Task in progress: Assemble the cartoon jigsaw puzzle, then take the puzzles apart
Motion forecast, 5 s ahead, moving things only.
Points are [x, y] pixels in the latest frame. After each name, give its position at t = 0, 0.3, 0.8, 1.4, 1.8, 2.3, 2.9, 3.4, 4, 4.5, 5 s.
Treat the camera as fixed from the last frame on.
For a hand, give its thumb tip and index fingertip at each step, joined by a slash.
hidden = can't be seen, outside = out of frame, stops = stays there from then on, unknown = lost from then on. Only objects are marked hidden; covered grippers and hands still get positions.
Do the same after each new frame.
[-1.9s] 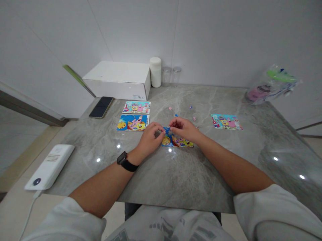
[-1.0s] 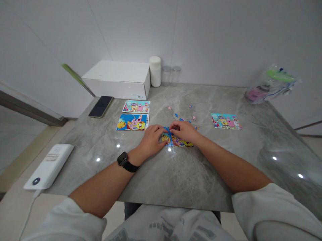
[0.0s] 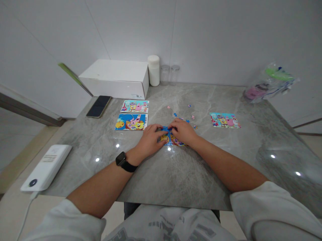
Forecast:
left hand: [167, 141]/[169, 133] [166, 141]/[169, 134] [166, 141]/[169, 134] [167, 143]/[169, 134] [166, 146]/[169, 134] [164, 145]/[168, 135] [163, 133]/[165, 125] [152, 121]/[150, 133] [153, 114]/[152, 128] [154, 95]/[155, 111] [149, 102]/[151, 113]
right hand: [173, 128]/[168, 130] [173, 128]/[167, 130] [177, 122]/[171, 123] [191, 140]/[187, 133] [191, 144]/[186, 136] [188, 145]/[184, 136] [197, 132]/[196, 124] [201, 129]/[197, 125] [198, 131]/[193, 127] [198, 131]/[193, 126] [199, 127]/[196, 125]

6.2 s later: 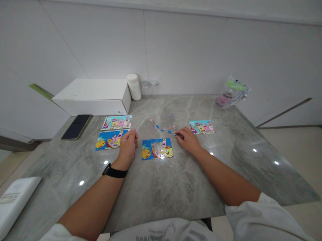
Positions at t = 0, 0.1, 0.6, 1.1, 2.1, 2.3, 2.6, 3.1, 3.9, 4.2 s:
multicolored jigsaw piece: [176, 135] [176, 135] [176, 135] [176, 135] [177, 140] [177, 140] [176, 141] [164, 141] [157, 144] [156, 145]
left hand: [135, 129]/[136, 138] [134, 129]/[136, 138] [135, 130]/[137, 138] [136, 130]/[138, 139] [140, 131]/[141, 141] [140, 131]/[141, 141] [140, 131]/[141, 141] [147, 136]/[147, 143] [156, 143]/[155, 147] [156, 145]/[155, 148]
right hand: [177, 136]/[175, 134] [177, 136]/[175, 134] [178, 136]/[176, 135] [177, 137]/[175, 134] [180, 139]/[178, 140] [179, 141]/[177, 140] [179, 142]/[178, 141] [163, 139]/[166, 138] [158, 145]/[159, 144] [158, 144]/[158, 144]

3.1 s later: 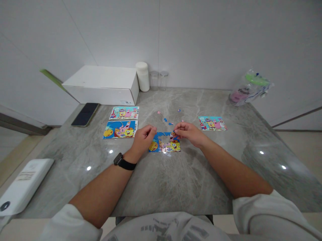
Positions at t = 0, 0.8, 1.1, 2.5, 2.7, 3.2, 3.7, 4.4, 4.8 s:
multicolored jigsaw piece: [174, 134] [166, 137] [165, 138] [162, 141] [162, 141] [162, 142] [162, 141] [164, 144] [164, 144]
left hand: [156, 128]/[155, 136] [164, 136]/[163, 140] [164, 138]/[163, 141] [161, 147]/[159, 143] [161, 146]/[159, 142] [161, 146]/[159, 143] [161, 147]/[160, 142] [152, 125]/[149, 134] [145, 121]/[145, 130]
right hand: [173, 133]/[175, 132] [167, 138]/[167, 138] [167, 138]/[166, 137] [165, 139]/[162, 139] [165, 139]/[162, 139] [165, 140]/[162, 140] [165, 138]/[164, 138] [187, 118]/[186, 119] [190, 113]/[189, 114]

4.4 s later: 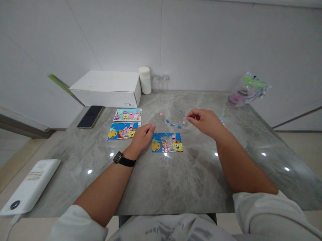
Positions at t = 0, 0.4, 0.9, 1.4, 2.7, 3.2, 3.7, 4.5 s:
pink jigsaw piece: [184, 123] [184, 123] [184, 123] [184, 125] [176, 129] [168, 138] stops
left hand: [155, 126]/[152, 135] [149, 122]/[148, 131] [151, 123]/[148, 132] [150, 123]/[151, 133] [166, 140]/[163, 136] [169, 150]/[165, 141] stops
right hand: [189, 119]/[187, 120] [192, 114]/[191, 115] [187, 120]/[186, 119] [185, 125]/[184, 123] [177, 131]/[176, 132] [171, 139]/[169, 140] [170, 141]/[168, 141] [172, 139]/[170, 139]

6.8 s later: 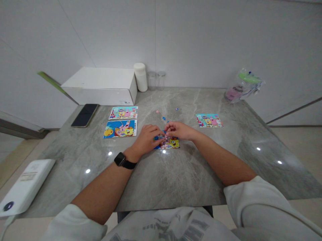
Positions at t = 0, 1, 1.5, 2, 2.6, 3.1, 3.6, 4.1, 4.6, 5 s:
pink jigsaw piece: [165, 133] [165, 133] [162, 128] [154, 121] stops
left hand: [165, 140]/[164, 136] [166, 136]/[165, 134] [163, 131]/[162, 128] [154, 123]/[153, 122] [155, 124]/[154, 123] [156, 124]/[154, 123] [155, 124]/[154, 121] [152, 120]/[153, 121] [152, 120]/[154, 121] [154, 121]/[155, 121]
right hand: [166, 136]/[165, 132] [181, 113]/[180, 113] [181, 114]/[179, 114] [173, 121]/[171, 120] [171, 123]/[170, 122] [172, 123]/[170, 122] [177, 116]/[174, 116] [178, 123]/[176, 122] [180, 126]/[178, 125] [174, 121]/[173, 120]

